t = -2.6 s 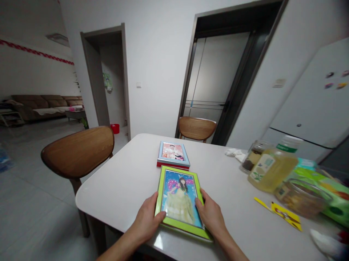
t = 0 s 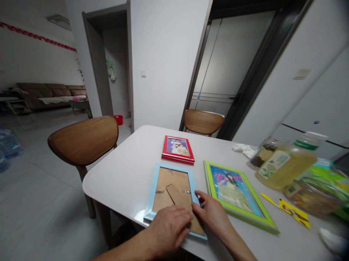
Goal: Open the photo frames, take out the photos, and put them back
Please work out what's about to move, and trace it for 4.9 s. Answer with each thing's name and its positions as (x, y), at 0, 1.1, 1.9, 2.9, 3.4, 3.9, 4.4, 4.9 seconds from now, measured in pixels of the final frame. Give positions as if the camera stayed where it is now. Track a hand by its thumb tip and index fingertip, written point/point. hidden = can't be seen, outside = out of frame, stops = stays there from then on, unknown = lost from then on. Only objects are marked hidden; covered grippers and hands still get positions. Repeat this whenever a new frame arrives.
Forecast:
light blue photo frame: (174, 196) (173, 194) (174, 194) (172, 189) (181, 190) (176, 191) (177, 191) (179, 194)
brown backing board with stand: (173, 193) (172, 188) (171, 192) (171, 186) (159, 182) (134, 182) (125, 180) (125, 180)
pink couple photo with cream back: hidden hidden hidden hidden hidden (175, 189) (175, 182) (151, 181)
left hand: (187, 228)/(194, 219) (155, 192)/(156, 178) (156, 191)/(157, 176) (156, 187)/(157, 174) (149, 172)/(150, 176) (124, 176)/(123, 168) (193, 207)/(195, 184) (134, 185)/(135, 177)
right hand: (195, 202)/(194, 191) (158, 187)/(158, 190) (171, 172)/(169, 171) (175, 195)/(172, 187) (178, 187)/(176, 178) (196, 193)/(198, 181) (192, 185)/(199, 171) (197, 196)/(200, 187)

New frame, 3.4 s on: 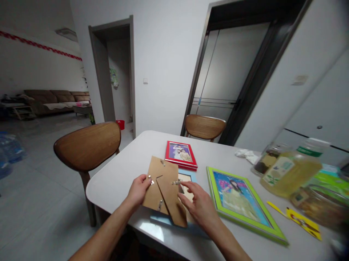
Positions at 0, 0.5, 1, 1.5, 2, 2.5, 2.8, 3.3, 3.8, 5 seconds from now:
brown backing board with stand: (164, 188) (138, 188) (133, 187) (133, 187) (133, 187) (133, 187) (133, 187) (133, 187) (133, 187) (187, 197)
pink couple photo with cream back: hidden (179, 196) (180, 189) (155, 188) (155, 189) (162, 177) (186, 197) (183, 196) (180, 197) hidden
left hand: (152, 178)/(154, 182) (128, 182)/(127, 173) (198, 215)/(199, 191) (138, 191)/(138, 183) (150, 214)/(159, 194) (153, 183)/(156, 174) (166, 200)/(160, 182) (174, 225)/(175, 206) (164, 222)/(165, 197) (185, 223)/(185, 207)
right hand: (182, 194)/(180, 184) (200, 201)/(201, 187) (197, 192)/(203, 177) (201, 204)/(204, 194) (174, 195)/(173, 182) (176, 186)/(175, 180) (198, 193)/(197, 183) (194, 189)/(194, 183) (185, 194)/(184, 187) (205, 215)/(198, 206)

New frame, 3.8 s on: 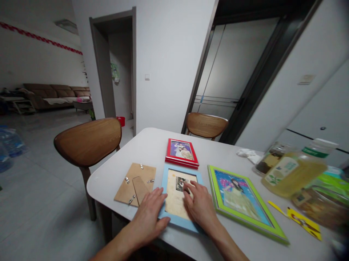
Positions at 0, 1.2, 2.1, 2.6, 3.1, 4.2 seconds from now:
brown backing board with stand: (136, 185) (190, 195) (183, 190) (178, 189) (177, 191) (175, 192)
left hand: (165, 218)/(166, 194) (186, 220)/(186, 204) (170, 208)/(172, 210) (172, 227)/(169, 211) stops
right hand: (187, 191)/(185, 184) (207, 212)/(199, 203) (189, 215)/(180, 207) (185, 206)/(179, 194) (191, 192)/(187, 189) (175, 170)/(176, 172)

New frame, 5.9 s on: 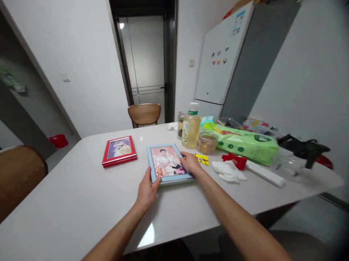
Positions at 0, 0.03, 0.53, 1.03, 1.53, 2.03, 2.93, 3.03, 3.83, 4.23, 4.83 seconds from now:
red photo frame: (119, 149) (119, 149) (119, 149) (114, 162) (107, 196) (120, 210) (117, 210) (118, 209) (112, 209) (113, 210) (111, 221)
brown backing board with stand: hidden hidden hidden hidden (40, 222) (87, 224) (91, 217) (94, 215) (85, 218) (90, 218) (52, 226)
purple couple photo with cream back: (119, 148) (119, 148) (119, 148) (116, 160) hidden hidden hidden hidden hidden hidden hidden
left hand: (159, 177)/(151, 167) (159, 177)/(151, 167) (122, 172)/(118, 169) (98, 176)/(103, 175) (103, 228)/(105, 199) (120, 249)/(127, 221) (90, 221)/(92, 201) (90, 222)/(92, 201) (91, 222)/(92, 201) (92, 220)/(92, 203) (68, 211)/(75, 210)

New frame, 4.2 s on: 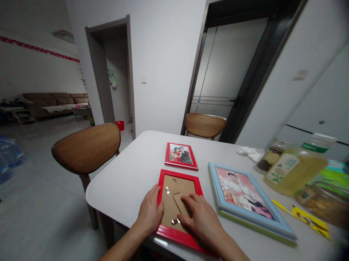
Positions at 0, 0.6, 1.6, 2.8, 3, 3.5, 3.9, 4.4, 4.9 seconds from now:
red photo frame: (181, 206) (189, 217) (183, 204) (184, 209) (184, 209) (184, 209) (184, 209) (182, 206) (183, 206)
brown backing board with stand: (180, 204) (170, 196) (134, 192) stops
purple couple photo with cream back: hidden hidden (177, 190) (155, 193) (153, 184) (183, 203) (183, 201) (180, 201) (178, 198)
left hand: (161, 202)/(160, 187) (155, 185)/(156, 187) (195, 220)/(199, 198) (149, 221)/(159, 197) (149, 203)/(154, 184) (168, 207)/(164, 188) (172, 232)/(176, 210) (177, 234)/(179, 215) (128, 228)/(130, 203)
right hand: (182, 213)/(180, 200) (183, 198)/(181, 187) (199, 197)/(206, 182) (168, 194)/(169, 176) (161, 185)/(166, 167) (199, 198)/(199, 185) (200, 194)/(199, 183) (194, 194)/(195, 190) (148, 214)/(150, 203)

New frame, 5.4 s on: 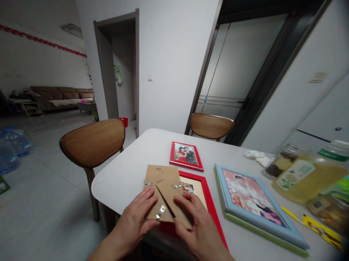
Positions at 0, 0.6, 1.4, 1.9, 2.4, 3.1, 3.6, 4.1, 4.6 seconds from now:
red photo frame: (190, 206) (189, 204) (187, 199) (187, 200) (187, 199) (186, 201) stops
brown backing board with stand: (164, 192) (192, 201) (189, 197) (190, 198) (188, 197) (187, 199) (188, 198) (186, 197) (184, 197)
left hand: (156, 221)/(158, 198) (184, 228)/(187, 209) (182, 243)/(179, 225) (181, 243)/(177, 226) (182, 241)/(178, 224) (180, 242)/(177, 226) stops
right hand: (178, 219)/(173, 200) (205, 228)/(202, 213) (190, 239)/(182, 222) (185, 222)/(181, 222) (191, 232)/(181, 228) (196, 215)/(189, 207) (199, 202)/(195, 200) (172, 188)/(171, 193) (173, 186)/(172, 189)

